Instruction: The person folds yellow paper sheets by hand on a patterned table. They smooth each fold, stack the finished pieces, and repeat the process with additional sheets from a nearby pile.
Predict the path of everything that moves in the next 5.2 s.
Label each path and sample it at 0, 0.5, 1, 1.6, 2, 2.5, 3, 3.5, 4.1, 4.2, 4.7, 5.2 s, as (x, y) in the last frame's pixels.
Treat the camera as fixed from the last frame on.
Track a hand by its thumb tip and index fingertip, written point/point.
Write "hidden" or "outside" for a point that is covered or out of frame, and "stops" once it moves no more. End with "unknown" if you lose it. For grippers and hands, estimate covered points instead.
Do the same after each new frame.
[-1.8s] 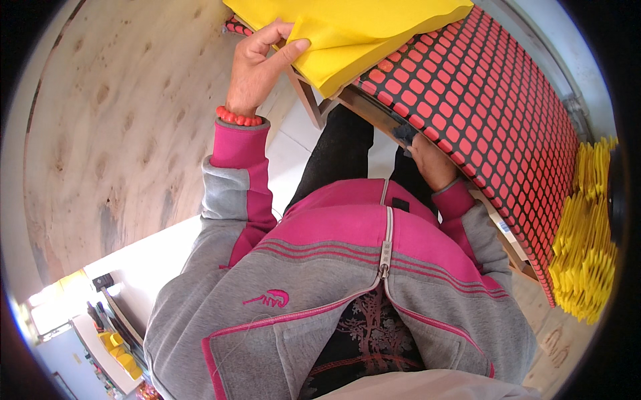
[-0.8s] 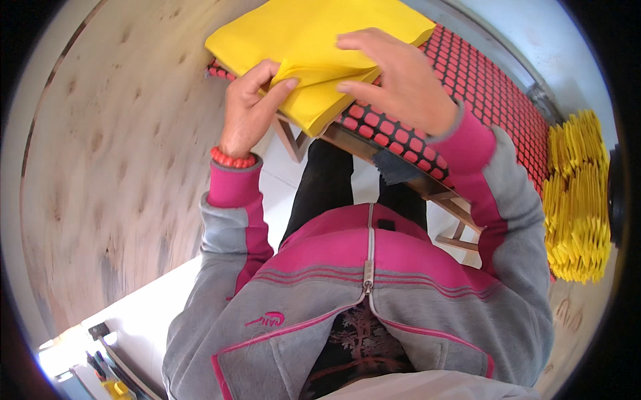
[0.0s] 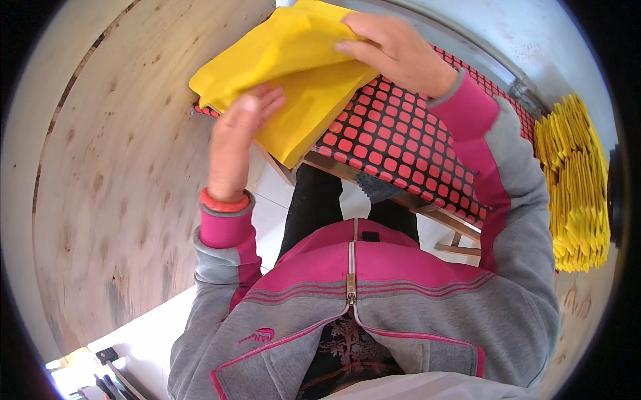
thin bunch of yellow paper sheets: (290, 48) (437, 131) (471, 141) (473, 142) (446, 132) (453, 142) (454, 143) (461, 140) (468, 140) (469, 138) (462, 143) (467, 149)
left hand: (250, 104)/(272, 90) (350, 117)/(382, 125) (421, 154)/(428, 161) (424, 159)/(445, 174) (470, 181)/(463, 193) (443, 112)/(440, 82) (450, 118)/(451, 88) (450, 124)/(449, 95) (449, 122)/(446, 94) (450, 126)/(450, 97) (450, 131)/(453, 105) (449, 135)/(453, 107)
right hand: (342, 50)/(347, 39) (488, 179)/(487, 168) (500, 194)/(501, 184) (520, 153)/(495, 154) (493, 121)/(487, 123) (505, 114)/(500, 118) (495, 109)/(497, 105) (503, 121)/(502, 121) (511, 136)/(511, 141) (507, 135)/(510, 137) (518, 157)/(512, 160) (517, 166)/(516, 166)

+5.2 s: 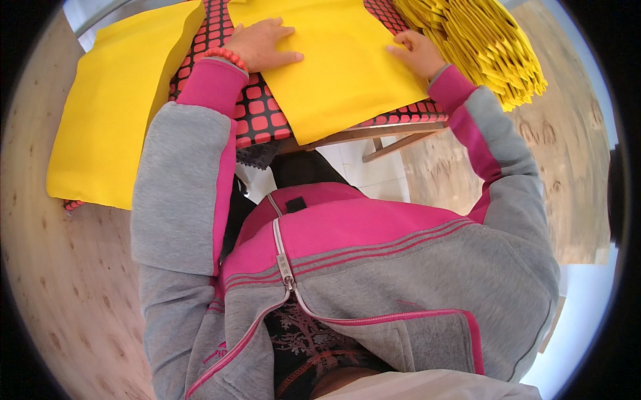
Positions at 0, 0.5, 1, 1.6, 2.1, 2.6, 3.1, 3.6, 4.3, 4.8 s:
thin bunch of yellow paper sheets: (325, 58) (328, 60) (324, 58) (326, 53) (316, 66) (312, 64) (316, 61) (319, 57) (325, 60) (319, 52)
left hand: (297, 57)/(288, 29) (293, 57)/(284, 26) (295, 61)/(283, 31) (293, 62)/(282, 30) (298, 58)/(281, 28) (296, 59)/(280, 29) (293, 57)/(276, 30) stops
right hand: (391, 44)/(391, 44) (411, 74)/(415, 72) (415, 75)/(417, 80) (365, 9)/(359, 20) outside/(346, 3) outside outside/(342, 2) outside/(346, 4) (374, 17)/(373, 22) (354, 16)/(362, 14)

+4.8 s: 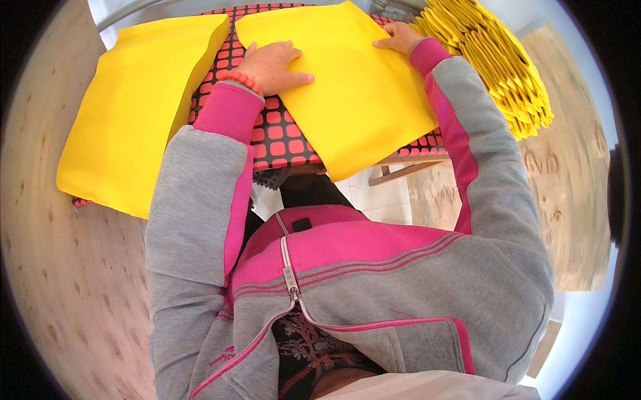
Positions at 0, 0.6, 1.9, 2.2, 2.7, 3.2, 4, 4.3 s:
thin bunch of yellow paper sheets: (335, 78) (336, 67) (353, 94) (348, 89) (339, 75) (336, 70) (338, 72) (332, 72)
left hand: (310, 79)/(294, 53) (302, 68)/(288, 42) (316, 129)/(315, 130) (271, 132)/(281, 118) (243, 86)/(242, 80) (242, 74)/(231, 81) (238, 78)/(232, 78) (234, 78)/(229, 78)
right hand: (372, 43)/(380, 41) (365, 26)/(367, 27) (366, 150)/(370, 119) (413, 136)/(408, 119) (425, 94)/(419, 91) (414, 81)/(418, 81) (415, 85)/(416, 74) (411, 83)/(417, 69)

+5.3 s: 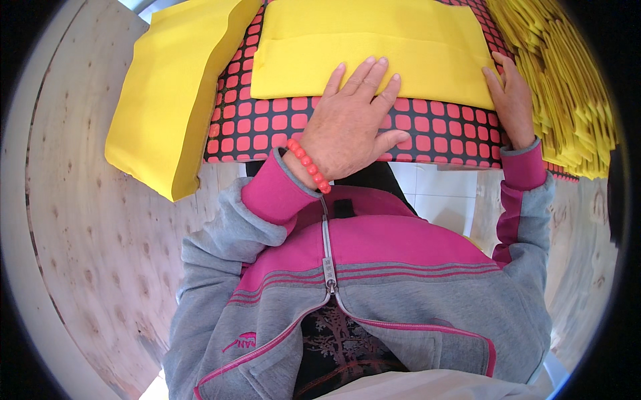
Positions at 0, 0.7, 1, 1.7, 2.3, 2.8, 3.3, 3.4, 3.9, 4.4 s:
thin bunch of yellow paper sheets: (373, 48) (393, 44) (390, 48) (384, 50) (396, 47) (397, 39) (397, 49) (414, 60) (434, 102) (395, 107)
left hand: (402, 133)/(397, 77) (384, 133)/(385, 81) (328, 119)/(312, 66) (394, 138)/(392, 82) (304, 109)/(282, 63) (355, 93)/(369, 62) (329, 86)/(357, 74) (325, 72)/(352, 63) (326, 120)/(356, 120) (312, 167)/(327, 147)
right hand: (486, 69)/(493, 53) (380, 135)/(394, 86) (437, 134)/(463, 94) (404, 124)/(410, 88) (474, 120)/(501, 103) (459, 128)/(485, 102) (484, 115)/(480, 94) (485, 141)/(483, 128) (395, 186)/(397, 179) (472, 174)/(486, 138)

